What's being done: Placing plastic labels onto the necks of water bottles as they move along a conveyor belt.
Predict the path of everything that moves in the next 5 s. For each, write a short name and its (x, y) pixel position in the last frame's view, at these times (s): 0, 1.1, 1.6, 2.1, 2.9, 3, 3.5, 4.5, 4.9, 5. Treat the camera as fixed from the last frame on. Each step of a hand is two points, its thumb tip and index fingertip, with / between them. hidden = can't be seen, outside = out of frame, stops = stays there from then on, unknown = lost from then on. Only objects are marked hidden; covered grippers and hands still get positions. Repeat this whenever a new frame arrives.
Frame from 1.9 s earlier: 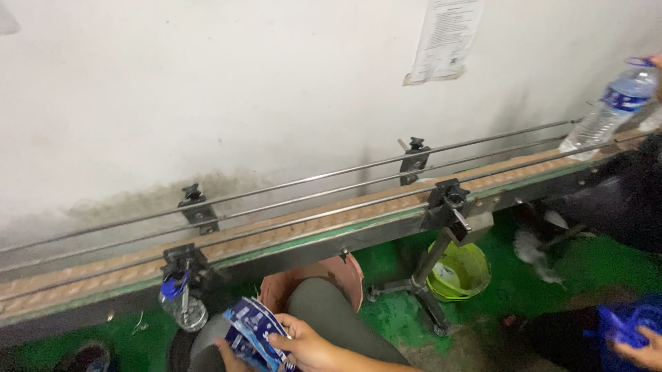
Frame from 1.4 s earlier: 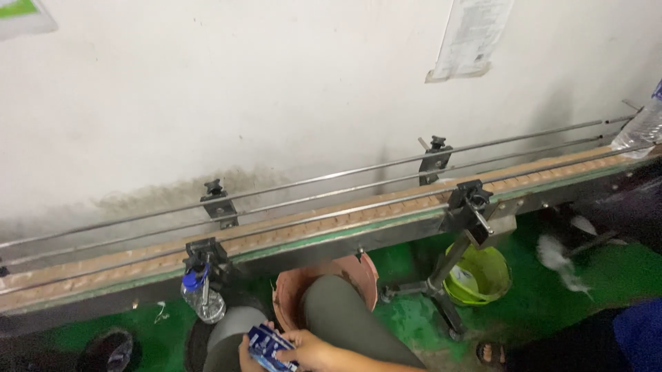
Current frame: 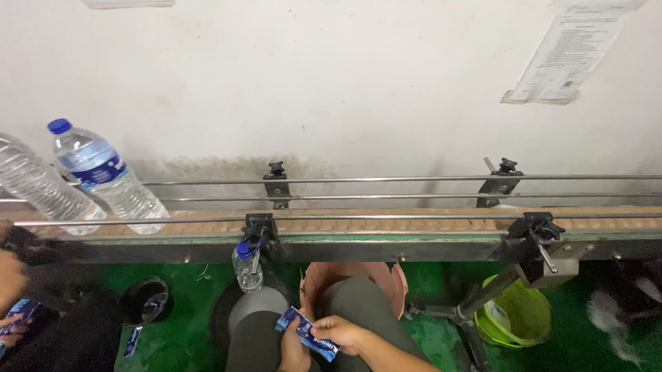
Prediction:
blue Summit label sleeve: hidden hidden hidden hidden hidden (314, 319) (302, 295) (312, 157) (366, 162) (383, 157)
left hand: (296, 316)/(302, 308) (305, 319)/(311, 319) (304, 327)/(310, 319) (312, 325)/(313, 324) (311, 313)/(313, 319) (309, 313)/(313, 318) (313, 313)/(321, 316) outside outside/(2, 98) (6, 118)/(11, 97)
right hand: (309, 330)/(305, 335) (314, 316)/(312, 316) (317, 322)/(312, 316) (311, 311)/(310, 316) (312, 319)/(315, 323) (318, 314)/(319, 320) (327, 282)/(326, 286) (349, 156)/(373, 108) (381, 155)/(422, 114) (393, 151)/(438, 108)

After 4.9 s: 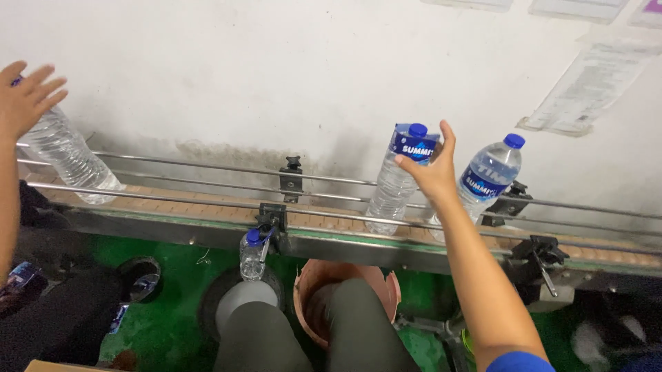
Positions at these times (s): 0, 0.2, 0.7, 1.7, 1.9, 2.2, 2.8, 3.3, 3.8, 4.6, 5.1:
stack of blue plastic labels: hidden hidden (331, 366) (304, 337) (304, 333) stops
blue Summit label sleeve: (416, 146) (433, 143) (474, 163) (582, 173) (582, 173) (582, 173) (582, 173) (582, 173) hidden hidden hidden
left hand: (19, 68)/(30, 56) (31, 76)/(38, 55) (299, 315)/(305, 300) (314, 325)/(309, 331) (314, 325)/(315, 332) (312, 328)/(317, 331) (312, 324)/(317, 325) stops
right hand: (396, 157)/(440, 122) (409, 153)/(456, 118) (421, 179)/(482, 152) (360, 287)/(360, 282) (321, 303)/(321, 292) (309, 320)/(308, 311) (308, 310)/(305, 311) (305, 309)/(301, 313) stops

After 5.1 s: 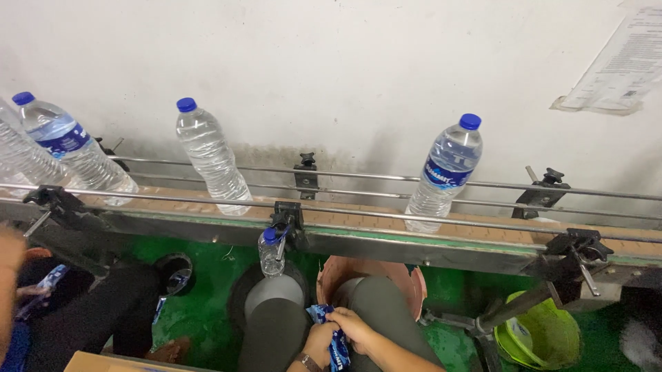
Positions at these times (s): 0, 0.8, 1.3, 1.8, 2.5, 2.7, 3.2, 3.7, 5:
stack of blue plastic labels: (331, 333) (325, 320) (326, 328) (334, 326) (329, 329) (330, 321) (326, 326) (328, 324) (338, 325)
blue Summit label sleeve: hidden hidden (335, 307) (302, 123) (402, 169) (425, 164) (505, 171) stops
left hand: (338, 327)/(341, 327) (338, 311)/(334, 320) (338, 309)/(341, 322) (340, 312)/(339, 313) (337, 315)/(335, 317) (337, 310)/(340, 314) (335, 313)/(334, 314) (336, 314)/(334, 320) (344, 312)/(347, 308)
right hand: (326, 313)/(327, 319) (331, 310)/(330, 319) (347, 296)/(350, 301) (326, 135)/(332, 119) (383, 179)/(436, 136) (399, 181)/(450, 135) (344, 301)/(347, 279) (341, 307)/(338, 296) (337, 133)/(343, 119)

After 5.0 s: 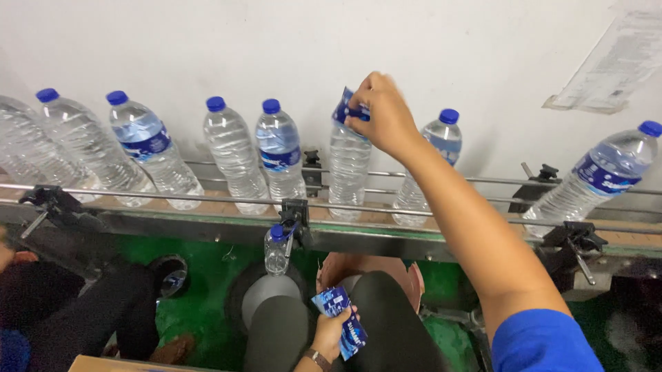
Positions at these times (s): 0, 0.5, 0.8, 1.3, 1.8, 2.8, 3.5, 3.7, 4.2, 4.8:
blue Summit label sleeve: (352, 109) (389, 124) (430, 144) (471, 163) (606, 158) (606, 158) (606, 158) (606, 158) (606, 158) hidden
blue Summit label sleeve: hidden hidden hidden hidden (361, 295) (454, 137) (510, 170) stops
blue Summit label sleeve: hidden hidden hidden hidden hidden hidden hidden (361, 275) (410, 114) (465, 153)
right hand: (346, 129)/(352, 116) (376, 133)/(420, 91) (395, 158)/(454, 120) (426, 180)/(492, 145) (362, 298)/(360, 298) (430, 148)/(495, 110) (348, 309)/(349, 306) (360, 281)/(360, 287) (383, 133)/(392, 111) (420, 174)/(479, 139)

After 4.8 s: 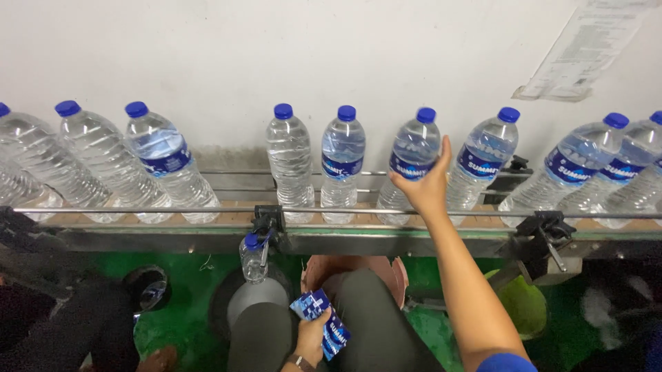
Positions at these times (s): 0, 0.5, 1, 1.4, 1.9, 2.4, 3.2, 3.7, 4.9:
blue Summit label sleeve: (412, 165) (470, 168) (470, 168) (470, 168) (470, 168) (470, 168) (470, 168) (470, 168) hidden
blue Summit label sleeve: hidden (331, 303) (364, 122) (397, 133) (454, 154) (588, 213) stops
blue Summit label sleeve: hidden hidden hidden hidden hidden hidden (367, 131) (404, 152) (635, 165)
right hand: (390, 174)/(446, 136) (327, 310)/(331, 316) (364, 126)/(371, 116) (384, 145)/(424, 92) (421, 160)/(491, 123) (402, 234)/(431, 230) (354, 117)/(363, 109) (381, 148)/(430, 96) (356, 242)/(350, 245)

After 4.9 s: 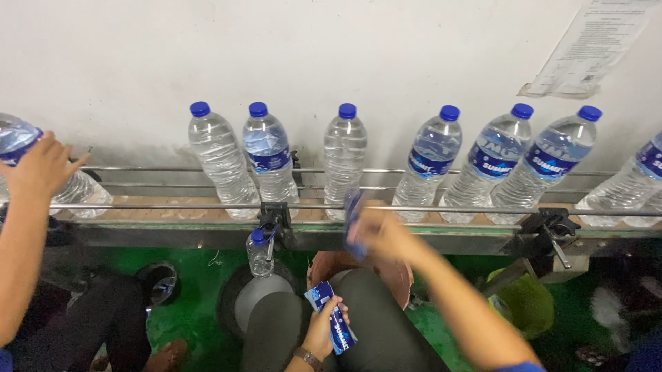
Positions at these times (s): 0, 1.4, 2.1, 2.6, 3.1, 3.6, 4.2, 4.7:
blue Summit label sleeve: (356, 224) (452, 150) (519, 156) (519, 156) (519, 156) (519, 156) hidden hidden
blue Summit label sleeve: hidden hidden (341, 290) (420, 103) (464, 135) (515, 145) stops
right hand: (359, 234)/(354, 237) (433, 159)/(507, 121) (345, 295)/(356, 298) (416, 123)/(423, 109) (441, 146)/(519, 108) (443, 201)/(490, 190) (334, 298)/(332, 292) (341, 249)/(344, 253)

